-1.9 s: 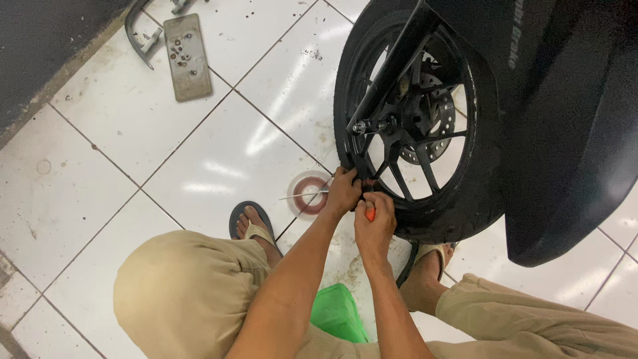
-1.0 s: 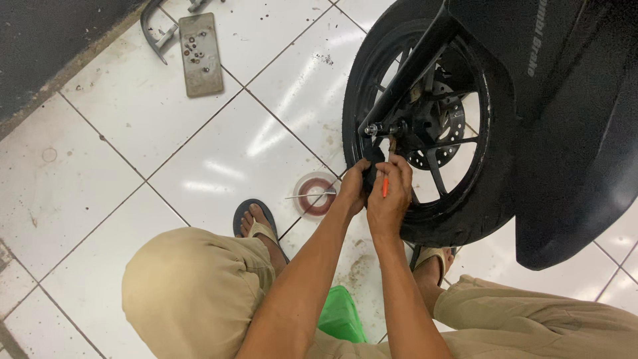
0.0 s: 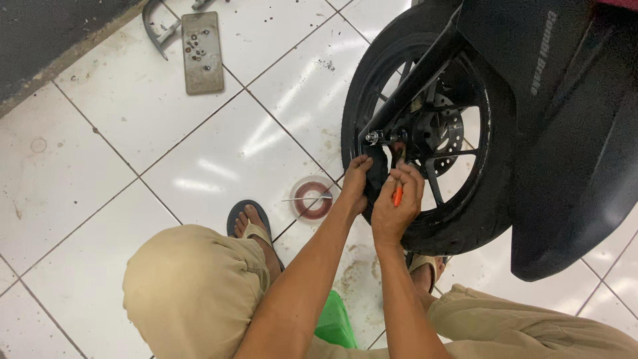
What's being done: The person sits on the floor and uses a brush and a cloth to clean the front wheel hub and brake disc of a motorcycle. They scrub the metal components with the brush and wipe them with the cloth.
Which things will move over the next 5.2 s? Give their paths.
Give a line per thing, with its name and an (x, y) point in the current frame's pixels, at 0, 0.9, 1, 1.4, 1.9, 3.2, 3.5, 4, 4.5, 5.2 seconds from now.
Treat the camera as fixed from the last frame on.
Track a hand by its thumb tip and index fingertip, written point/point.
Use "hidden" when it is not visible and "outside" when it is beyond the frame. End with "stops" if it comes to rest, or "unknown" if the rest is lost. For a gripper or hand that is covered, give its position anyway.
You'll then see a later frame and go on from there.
orange-handled brush: (400, 176) (421, 179) (436, 177) (424, 177) (418, 180) (379, 165) (376, 167) (378, 190) (363, 207) (397, 226)
black cloth: (376, 174) (395, 155) (401, 151) (408, 130) (387, 167) (352, 187) (350, 188) (372, 167) (370, 173) (382, 200)
left hand: (373, 156)/(368, 156) (408, 160)/(403, 156) (408, 159)/(405, 149) (413, 147)/(410, 129) (386, 172)/(385, 160) (345, 177)/(349, 178) (347, 175)/(350, 176) (377, 148)/(374, 138) (367, 164)/(364, 152) (383, 196)/(381, 195)
right hand: (393, 176)/(392, 173) (413, 186)/(415, 184) (427, 180)/(430, 178) (416, 180)/(419, 179) (410, 185)/(413, 183) (375, 167)/(378, 156) (372, 171)/(373, 157) (371, 195)/(372, 183) (360, 207)/(360, 195) (391, 228)/(388, 222)

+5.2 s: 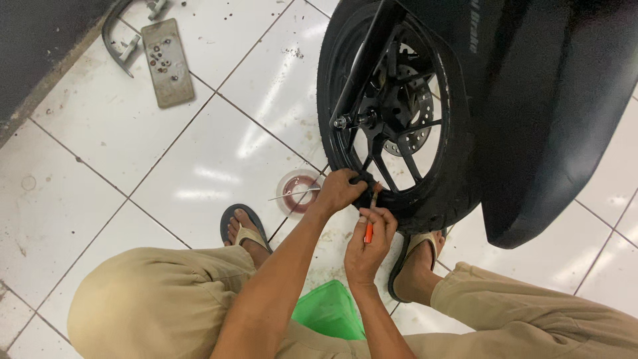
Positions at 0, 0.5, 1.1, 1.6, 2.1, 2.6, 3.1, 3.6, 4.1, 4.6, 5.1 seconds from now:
orange-handled brush: (372, 212) (371, 212) (376, 207) (381, 199) (379, 173) (381, 174) (385, 179) (381, 198) (384, 201) (382, 198) (383, 196)
black cloth: (363, 185) (364, 181) (361, 176) (370, 154) (356, 174) (355, 175) (358, 168) (373, 151) (377, 149) (372, 150) (371, 163)
left hand: (363, 182)/(362, 181) (364, 171)/(354, 169) (366, 150)/(366, 151) (380, 145)/(363, 148) (360, 154)/(357, 158) (353, 152)/(357, 145) (358, 149)/(352, 144) (386, 150)/(373, 139) (381, 145)/(368, 144) (379, 144)/(367, 136) (373, 159)/(363, 158)
right hand: (366, 215)/(362, 210) (366, 218)/(362, 212) (371, 215)/(374, 209) (376, 207)/(380, 202) (375, 177)/(374, 166) (376, 178)/(375, 166) (382, 185)/(382, 170) (378, 202)/(377, 190) (379, 209)/(378, 199) stops

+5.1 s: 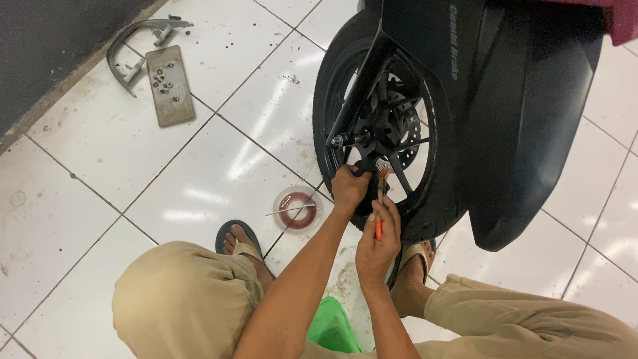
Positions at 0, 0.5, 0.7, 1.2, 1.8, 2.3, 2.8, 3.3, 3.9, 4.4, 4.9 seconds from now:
orange-handled brush: (381, 202) (364, 183) (371, 185) (366, 184) (364, 176) (356, 178) (363, 183) (372, 205) (375, 207) (374, 202) (366, 199)
black cloth: (366, 177) (351, 190) (351, 195) (350, 194) (350, 186) (348, 188) (351, 179) (369, 159) (366, 179) (360, 178) (348, 202)
left hand: (368, 173)/(358, 172) (353, 176)/(347, 173) (347, 178)/(343, 176) (347, 178)/(342, 176) (345, 164)/(345, 164) (339, 163)/(340, 163) (336, 170)/(344, 162) (366, 170)/(373, 158) (368, 170)/(363, 171) (357, 162)/(352, 164) (342, 189)/(340, 184)
right hand: (376, 214)/(376, 201) (360, 192)/(359, 178) (369, 193)/(367, 181) (365, 191)/(360, 180) (362, 181)/(361, 177) (354, 181)/(352, 176) (359, 195)/(350, 192) (369, 210)/(360, 207) (372, 217)/(363, 213) (371, 211)/(363, 210) (365, 204)/(359, 199)

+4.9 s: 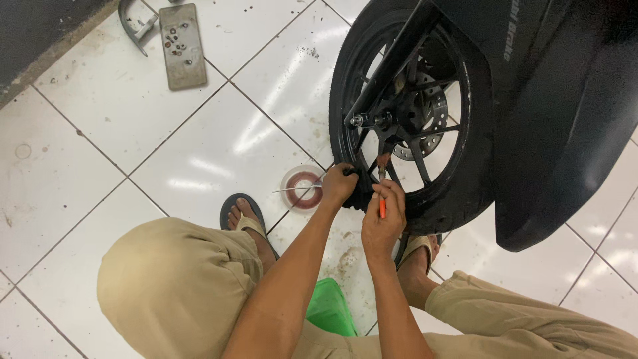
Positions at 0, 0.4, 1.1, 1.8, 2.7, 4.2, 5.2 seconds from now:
orange-handled brush: (383, 185) (372, 188) (354, 209) (354, 187) (352, 177) (352, 168) (368, 182)
black cloth: (359, 187) (349, 186) (385, 163) (427, 156) (329, 166) (321, 167) (342, 173)
left hand: (354, 174)/(352, 168) (346, 171)/(343, 166) (384, 165)/(381, 152) (420, 142)/(410, 158) (320, 154)/(315, 154) (318, 155)/(311, 153) (337, 159)/(334, 155)
right hand: (381, 191)/(376, 185) (369, 191)/(366, 184) (346, 206)/(352, 219) (371, 199)/(370, 202) (351, 173)/(350, 168) (338, 155)/(341, 166) (357, 179)/(358, 181)

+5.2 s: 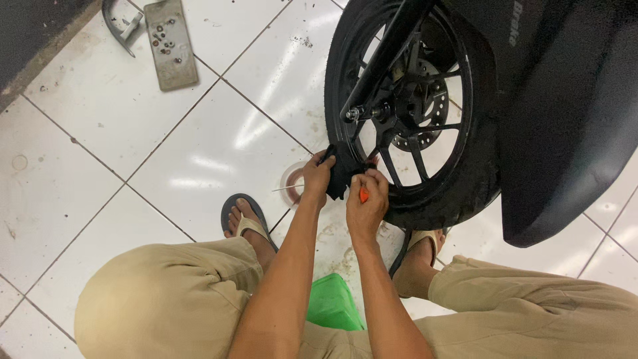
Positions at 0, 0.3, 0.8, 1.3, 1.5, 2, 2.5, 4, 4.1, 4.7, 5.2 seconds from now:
orange-handled brush: (368, 179) (376, 169) (392, 159) (367, 186) (365, 185) (360, 193) (347, 216) (359, 176) (355, 167) (356, 141) (353, 151)
black cloth: (341, 170) (344, 173) (347, 176) (345, 174) (344, 175) (352, 160) (372, 172) (316, 140) (314, 142) (318, 155) (334, 141)
left hand: (335, 156)/(332, 151) (339, 159)/(336, 154) (342, 160)/(339, 155) (340, 159)/(337, 155) (339, 160)/(335, 155) (342, 152)/(346, 140) (366, 176)/(372, 167) (303, 139)/(300, 137) (301, 140)/(298, 138) (306, 150)/(301, 148) (327, 138)/(323, 126)
right hand: (356, 177)/(357, 179) (363, 176)/(361, 173) (385, 160)/(382, 155) (358, 184)/(357, 182) (357, 183)/(356, 181) (350, 190)/(347, 189) (340, 214)/(337, 213) (352, 179)/(351, 173) (348, 170)/(349, 164) (343, 140)/(347, 135) (344, 152)/(346, 146)

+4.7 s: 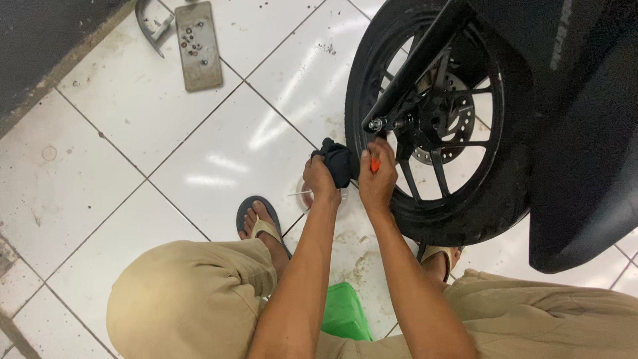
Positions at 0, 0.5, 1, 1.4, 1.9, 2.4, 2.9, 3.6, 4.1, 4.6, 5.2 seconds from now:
orange-handled brush: (378, 151) (374, 160) (366, 198) (369, 198) (377, 202) (397, 218) (407, 239) (361, 207) (344, 200) (337, 216) (370, 168)
black cloth: (338, 162) (355, 148) (379, 154) (380, 156) (364, 142) (386, 184) (382, 200) (337, 162) (307, 169) (314, 183) (333, 163)
left hand: (327, 156)/(321, 154) (349, 146)/(345, 133) (372, 150)/(370, 144) (367, 144)/(366, 145) (373, 157)/(370, 141) (388, 185)/(385, 187) (370, 196)/(379, 183) (328, 157)/(329, 158) (295, 162)/(296, 168) (300, 173)/(294, 176) (319, 159)/(312, 160)
right hand: (365, 149)/(369, 143) (365, 160)/(366, 155) (358, 197)/(356, 187) (365, 201)/(362, 193) (370, 206)/(366, 199) (388, 225)/(383, 216) (397, 236)/(393, 231) (367, 205)/(365, 204) (342, 202)/(344, 195) (335, 218)/(333, 212) (366, 172)/(369, 162)

